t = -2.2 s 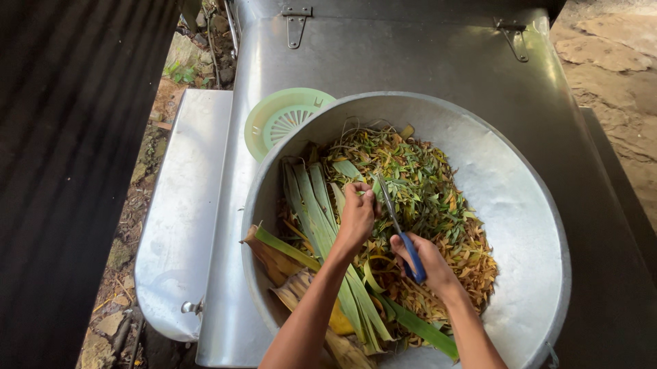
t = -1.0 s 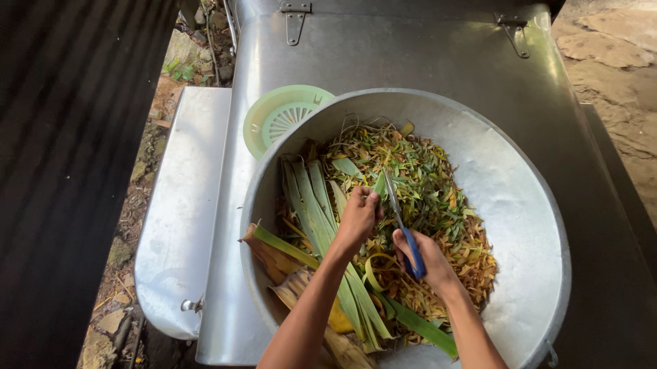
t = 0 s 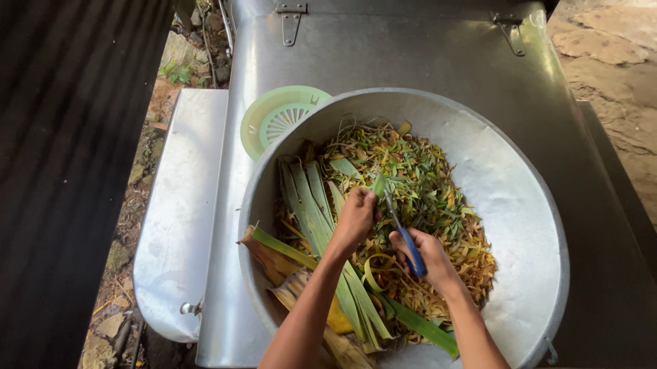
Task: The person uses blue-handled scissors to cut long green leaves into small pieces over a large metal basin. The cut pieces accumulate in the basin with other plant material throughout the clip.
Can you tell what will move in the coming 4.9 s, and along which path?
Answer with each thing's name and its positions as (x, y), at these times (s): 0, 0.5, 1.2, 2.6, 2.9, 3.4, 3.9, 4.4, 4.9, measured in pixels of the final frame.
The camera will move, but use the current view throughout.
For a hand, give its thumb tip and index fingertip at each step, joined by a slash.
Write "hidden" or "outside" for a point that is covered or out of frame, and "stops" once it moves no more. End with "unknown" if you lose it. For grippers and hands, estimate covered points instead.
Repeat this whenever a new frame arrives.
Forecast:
left hand: (372, 193)/(375, 202) (379, 196)/(382, 207) (376, 193)/(378, 205) (376, 193)/(376, 209) (373, 192)/(376, 206) (373, 189)/(374, 202) (368, 186)/(367, 201) (360, 183)/(361, 193) (362, 186)/(362, 189)

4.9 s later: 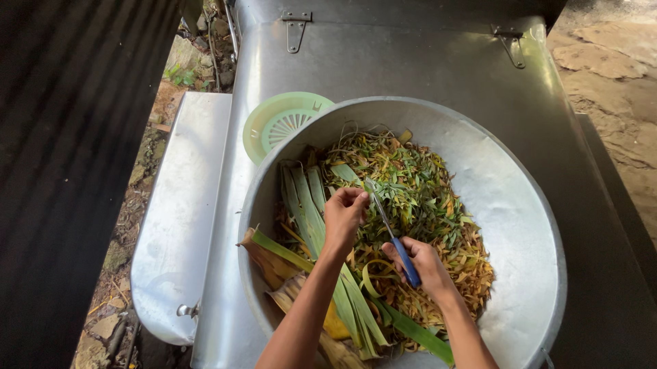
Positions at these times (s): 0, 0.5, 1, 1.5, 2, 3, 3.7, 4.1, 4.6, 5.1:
blue-handled scissors: (392, 236) (393, 237) (394, 237) (403, 229) (402, 229) (394, 234) (393, 234) (399, 233) (432, 225) (403, 241)
long green leaf: hidden hidden hidden (332, 227) (338, 221) (366, 204) (363, 203) (373, 196) (388, 185) (356, 159)
left hand: (364, 192)/(364, 194) (368, 192)/(368, 191) (368, 190)/(357, 186) (324, 192)/(316, 191) (326, 206)/(324, 198) (356, 190)/(357, 188) (355, 189)/(353, 186) (367, 193)/(366, 194) (384, 200)/(384, 201) (345, 144)/(345, 133)
right hand: (388, 245)/(395, 261) (390, 245)/(391, 260) (396, 248)/(389, 256) (399, 243)/(394, 241) (399, 241)/(392, 246) (385, 253)/(407, 260) (384, 255)/(406, 264) (397, 248)/(392, 251) (427, 230)/(411, 242) (407, 253)/(396, 262)

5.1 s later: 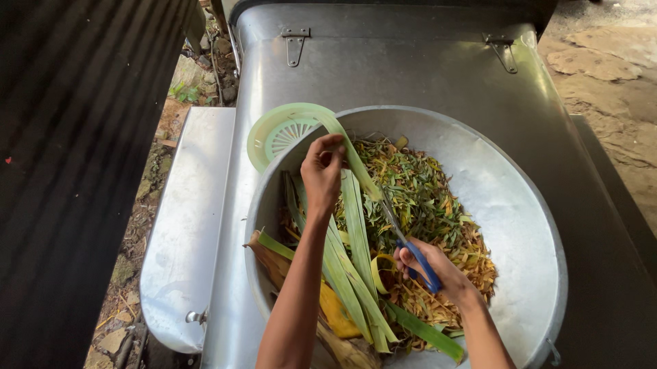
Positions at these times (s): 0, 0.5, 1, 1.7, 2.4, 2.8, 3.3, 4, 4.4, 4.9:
blue-handled scissors: (401, 238) (402, 240) (401, 238) (406, 236) (405, 233) (408, 232) (405, 234) (406, 231) (408, 231) (414, 229)
long green leaf: (353, 161) (357, 162) (366, 163) (383, 172) (389, 183) (391, 178) (383, 177) (387, 192) (389, 200) (397, 215)
left hand: (342, 147)/(341, 136) (351, 157)/(350, 136) (363, 169)/(362, 144) (376, 191)/(378, 153) (386, 222)/(387, 167) (392, 208)/(385, 164) (378, 174)/(375, 150) (384, 195)/(386, 169) (387, 206)/(393, 183) (387, 208)/(393, 182)

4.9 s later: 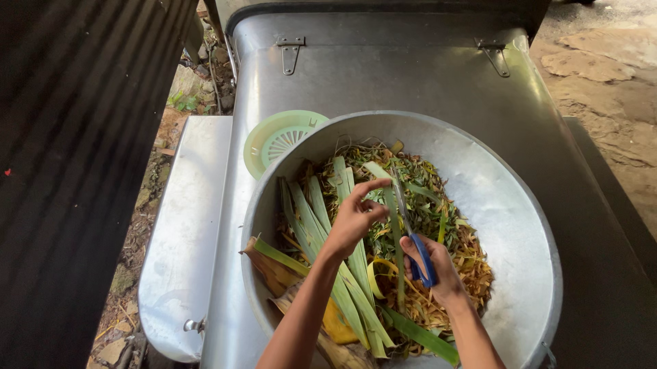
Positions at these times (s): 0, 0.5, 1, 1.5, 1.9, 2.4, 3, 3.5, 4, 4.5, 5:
blue-handled scissors: (411, 232) (414, 228) (395, 241) (400, 236) (403, 231) (413, 231) (413, 228) (434, 219) (415, 227) (415, 226) (406, 229)
long green leaf: (393, 217) (376, 200) (370, 198) (384, 205) (391, 212) (400, 213) (398, 204) (401, 200) (391, 194) (391, 197) (386, 197)
left hand: (383, 211)/(389, 184) (376, 196)/(376, 168) (366, 182)/(361, 157) (381, 200)/(376, 158) (385, 213)/(383, 165) (405, 226)/(389, 185) (396, 200)/(409, 210) (396, 204)/(399, 223) (386, 203)/(394, 217) stops
right hand: (408, 241)/(404, 254) (413, 238)/(404, 254) (395, 250)/(394, 266) (400, 247)/(395, 256) (402, 242)/(399, 258) (407, 237)/(400, 253) (419, 238)/(404, 253) (441, 224)/(419, 238) (413, 236)/(405, 250) (409, 239)/(412, 252) (403, 239)/(404, 257)

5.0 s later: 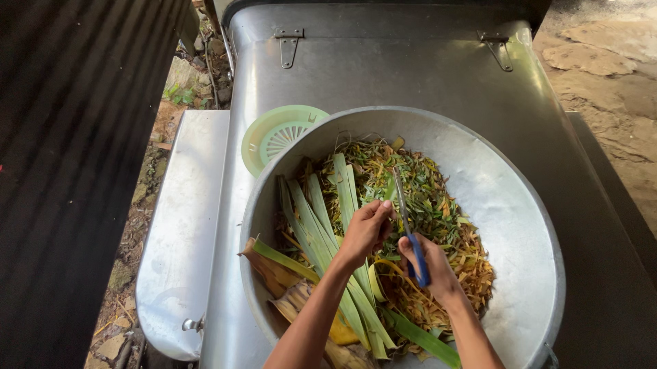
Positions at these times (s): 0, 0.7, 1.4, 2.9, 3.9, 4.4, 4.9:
long green leaf: (388, 197) (380, 197) (373, 195) (377, 196) (389, 197) (392, 194) (389, 200)
left hand: (386, 200)/(392, 220) (377, 200)/(382, 216) (375, 197)/(381, 214) (374, 200)/(384, 207) (380, 204)/(387, 211) (384, 205)/(393, 218) (384, 205)/(391, 218)
right hand: (404, 239)/(405, 257) (400, 245)/(400, 260) (398, 255)/(408, 265) (394, 249)/(397, 261) (408, 240)/(406, 252) (410, 235)/(401, 253) (399, 237)/(403, 258)

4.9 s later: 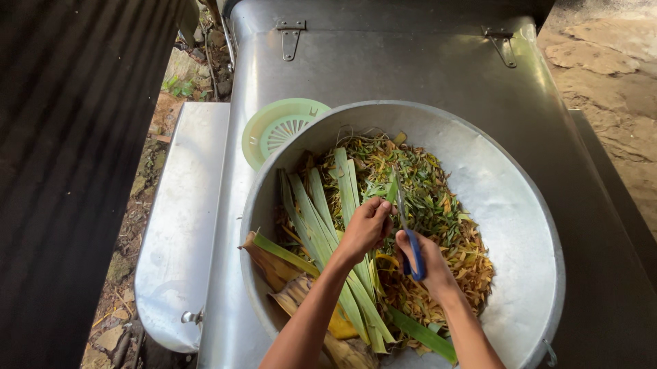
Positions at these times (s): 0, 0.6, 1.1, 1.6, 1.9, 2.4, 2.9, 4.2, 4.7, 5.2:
blue-handled scissors: (406, 228) (402, 229) (400, 233) (394, 238) (408, 228) (403, 230) (399, 231) (404, 231) (409, 229) (401, 230)
long green leaf: (391, 196) (383, 192) (379, 192) (368, 194) (387, 193) stops
left hand: (386, 201)/(392, 214) (380, 198)/(383, 211) (374, 195)/(375, 203) (368, 193)/(365, 194) (377, 200)/(382, 210) (382, 199)/(385, 211) (375, 197)/(377, 193) (375, 196)/(380, 204) (378, 198)/(386, 211) (378, 200)/(385, 212)
right hand: (401, 233)/(403, 254) (397, 238)/(401, 257) (397, 241)/(394, 257) (392, 248)/(396, 264) (405, 236)/(404, 254) (397, 238)/(401, 256) (394, 242)/(398, 259) (396, 243)/(408, 259) (406, 235)/(400, 254) (396, 237)/(399, 257)

